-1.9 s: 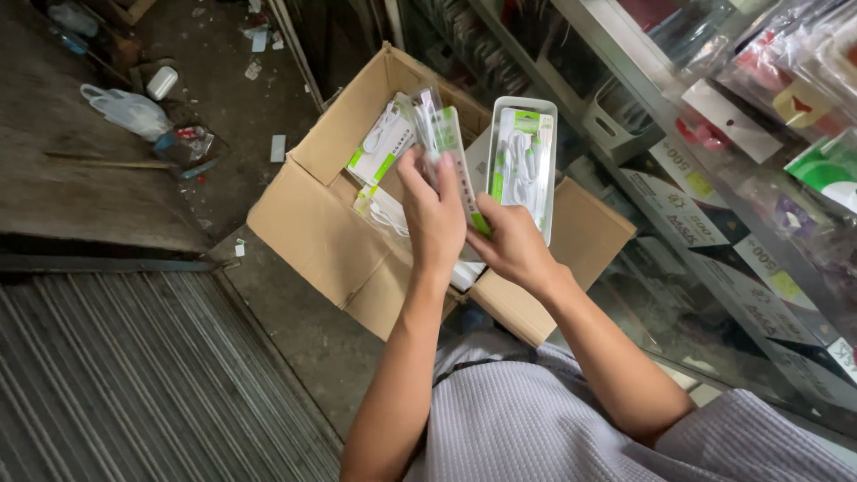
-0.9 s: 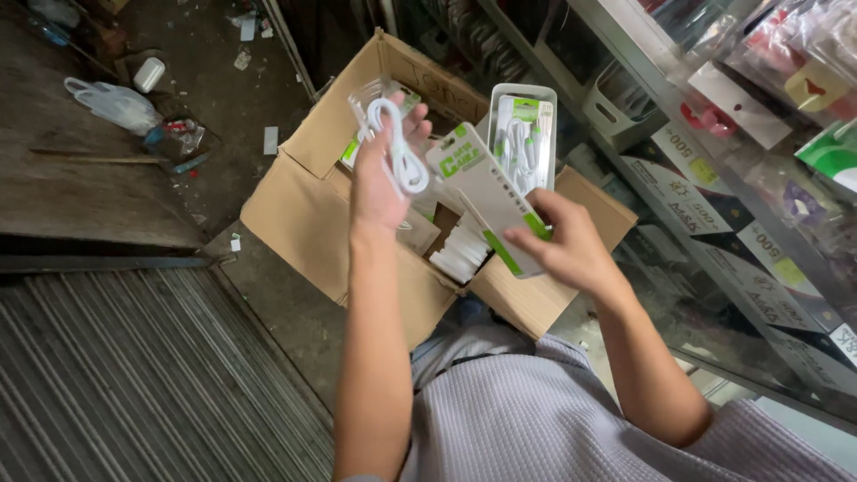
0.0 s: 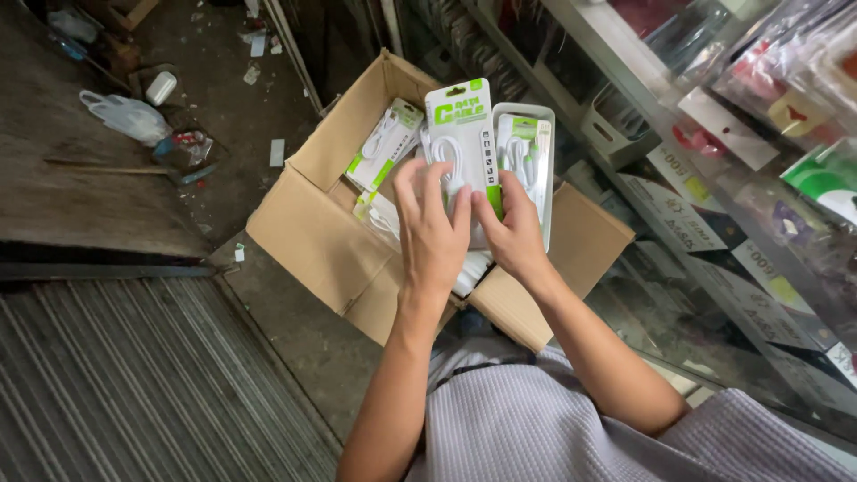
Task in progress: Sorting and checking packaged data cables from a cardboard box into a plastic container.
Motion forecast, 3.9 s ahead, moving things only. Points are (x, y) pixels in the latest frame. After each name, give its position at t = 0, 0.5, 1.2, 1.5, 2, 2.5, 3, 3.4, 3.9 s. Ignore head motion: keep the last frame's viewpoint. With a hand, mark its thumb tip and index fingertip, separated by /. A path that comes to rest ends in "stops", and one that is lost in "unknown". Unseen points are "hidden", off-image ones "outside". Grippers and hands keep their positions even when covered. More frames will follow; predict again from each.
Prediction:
green and white data cable backing card: (465, 150) (447, 144) (441, 166) (435, 163) (399, 189) (389, 182) (375, 184) (367, 196) (386, 227)
coiled white cable in clear blister: (446, 171) (417, 173) (382, 187) (402, 189) (382, 195) (379, 186) (370, 193) (361, 202) (376, 229)
left hand: (467, 190)/(445, 166) (440, 180)/(422, 173) (369, 183)/(381, 170) (398, 174)/(397, 172) (369, 180)/(377, 172) (359, 179)/(370, 172) (373, 197)/(353, 172) (359, 204)/(336, 188) (364, 212)/(375, 199)
right hand: (474, 194)/(479, 177) (455, 202)/(464, 179) (444, 200)/(452, 181) (433, 200)/(443, 179) (414, 216)/(411, 207) (396, 220)/(407, 209) (383, 219)/(400, 179) (378, 220)/(392, 180) (392, 239)/(396, 227)

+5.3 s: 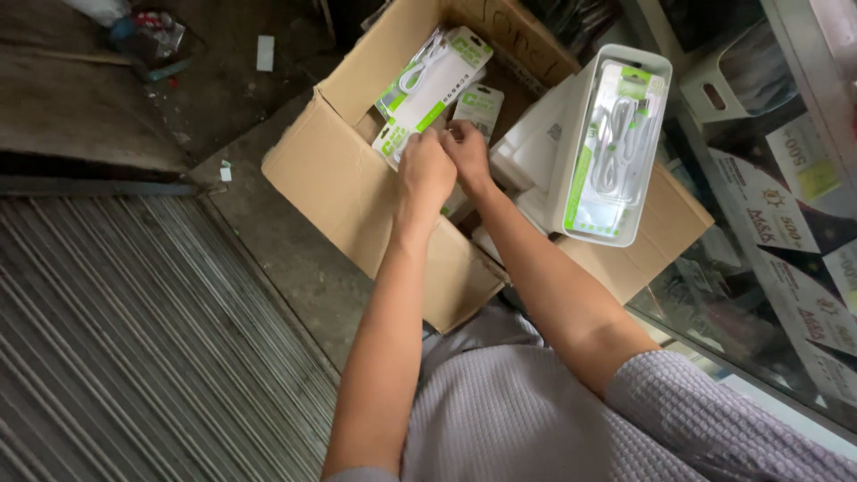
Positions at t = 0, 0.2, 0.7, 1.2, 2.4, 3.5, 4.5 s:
green and white packaged data cable: (477, 114) (477, 114) (477, 114) (477, 114) (477, 114) (485, 92) (475, 45)
green and white packaged data cable: (431, 78) (441, 69) (463, 26) outside (461, 34) (433, 45) (433, 45)
left hand: (441, 145)/(439, 143) (434, 121)/(429, 109) (435, 111)/(425, 88) (440, 111)/(434, 91) (441, 114)/(438, 91) (459, 122)/(452, 118) (427, 86)/(427, 75)
right hand: (442, 132)/(445, 125) (448, 120)/(452, 121) (452, 118)/(458, 122) (468, 113)/(461, 122) (456, 108)/(456, 107) (479, 112)/(475, 116) (452, 102)/(476, 69)

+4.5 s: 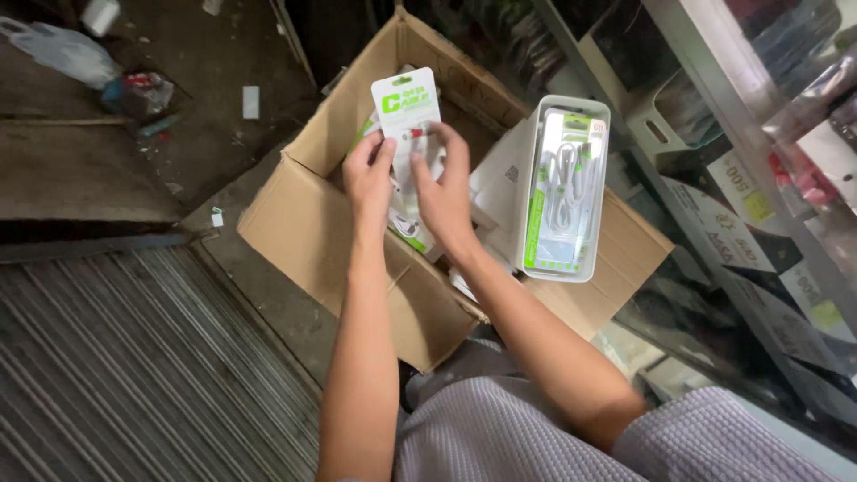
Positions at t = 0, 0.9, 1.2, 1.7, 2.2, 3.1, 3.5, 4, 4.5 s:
green and white packaged data cable: (411, 134) (435, 205) (451, 224) (428, 229) (446, 244) (443, 234) (441, 246) (452, 246) (452, 245)
left hand: (393, 140)/(394, 130) (431, 210)/(366, 168) (436, 225)/(359, 149) (421, 244)/(338, 184) (403, 252)/(393, 221) (419, 237)/(420, 217) (385, 231)/(307, 180) (432, 243)/(432, 257) (437, 252)/(435, 259)
right hand: (415, 157)/(436, 125) (448, 196)/(419, 218) (459, 202)/(429, 249) (445, 241)/(425, 214) (462, 255)/(439, 228) (444, 265)/(436, 231) (461, 281)/(431, 261) (470, 215)/(477, 198) (458, 218)/(463, 203)

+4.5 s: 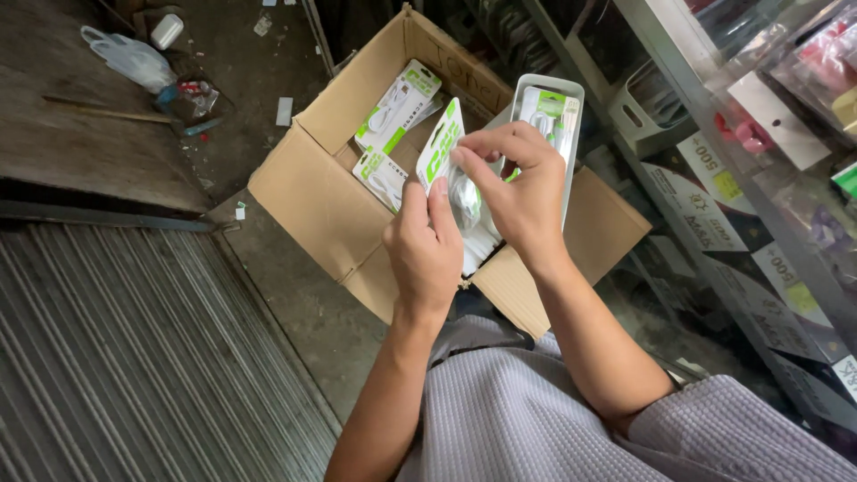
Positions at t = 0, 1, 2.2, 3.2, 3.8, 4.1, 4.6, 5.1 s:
green and white packaged data cable: (453, 178) (433, 182) (395, 191) (390, 185) (394, 191) (393, 189) (385, 194) (395, 213)
left hand: (440, 185)/(438, 196) (417, 182)/(415, 205) (374, 185)/(373, 195) (366, 182)/(367, 192) (363, 180)/(367, 164) (368, 180)/(371, 171) (350, 183)/(358, 170) (350, 183)/(310, 152)
right hand: (459, 156)/(464, 143) (438, 146)/(446, 144) (397, 151)/(409, 151) (393, 150)/(401, 147) (417, 146)/(420, 139) (404, 160)/(412, 154) (406, 159)/(412, 159) (419, 177)/(399, 173)

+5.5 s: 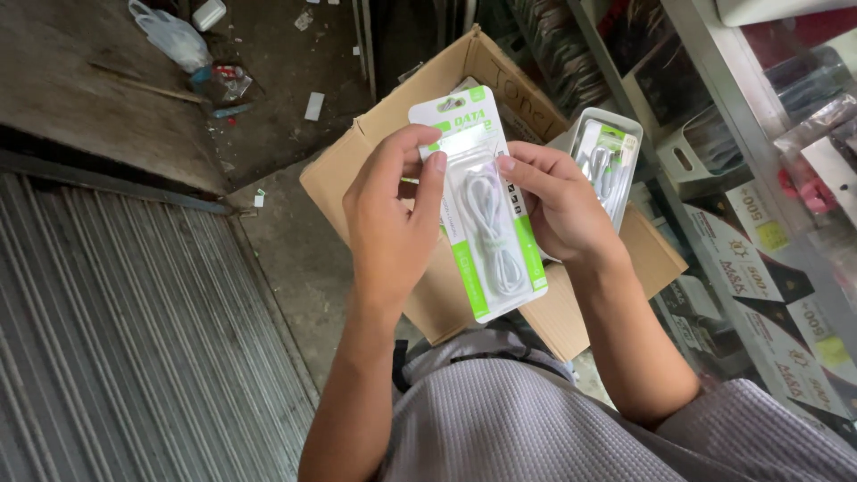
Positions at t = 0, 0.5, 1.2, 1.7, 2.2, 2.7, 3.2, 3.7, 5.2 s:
green and white packaged data cable: (479, 204) (476, 187) (486, 177) (488, 174) (490, 177) (494, 175) (494, 175) (498, 175) (489, 188)
left hand: (442, 159)/(433, 134) (443, 157)/(444, 135) (470, 147)/(467, 133) (470, 143)/(467, 131) (466, 142)/(460, 133) (473, 151)/(464, 141) (479, 148)/(474, 133) (472, 141)/(466, 131) (470, 170)/(463, 162)
right hand: (507, 160)/(478, 155) (498, 172)/(482, 172) (503, 179)/(499, 175) (504, 179)/(500, 177) (511, 179)/(505, 179) (517, 174)/(510, 165) (512, 181)/(504, 167) (518, 179)/(510, 164) (509, 175)/(498, 172)

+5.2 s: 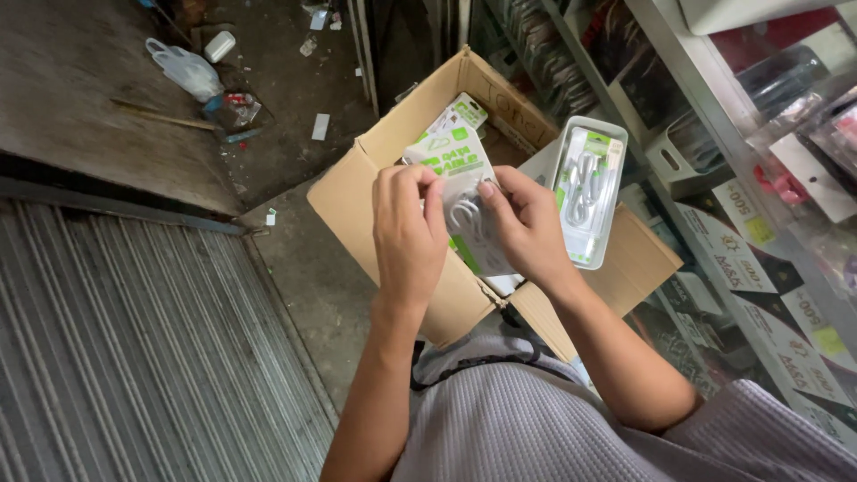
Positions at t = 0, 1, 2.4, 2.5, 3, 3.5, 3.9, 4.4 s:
green and white packaged data cable: (463, 201) (478, 205) (472, 206) (472, 205) (486, 203) stops
left hand: (442, 185)/(435, 178) (454, 181)/(446, 177) (455, 187)/(440, 169) (454, 189)/(450, 179) (458, 189)/(454, 180) (445, 180)/(442, 170) (469, 181)/(466, 170) (470, 187)/(441, 156)
right hand: (482, 188)/(472, 186) (492, 190)/(489, 186) (486, 193)/(486, 191) (485, 192)/(486, 190) (497, 180)/(493, 183) (506, 180)/(494, 180) (498, 182)/(490, 185) (500, 186)/(491, 190)

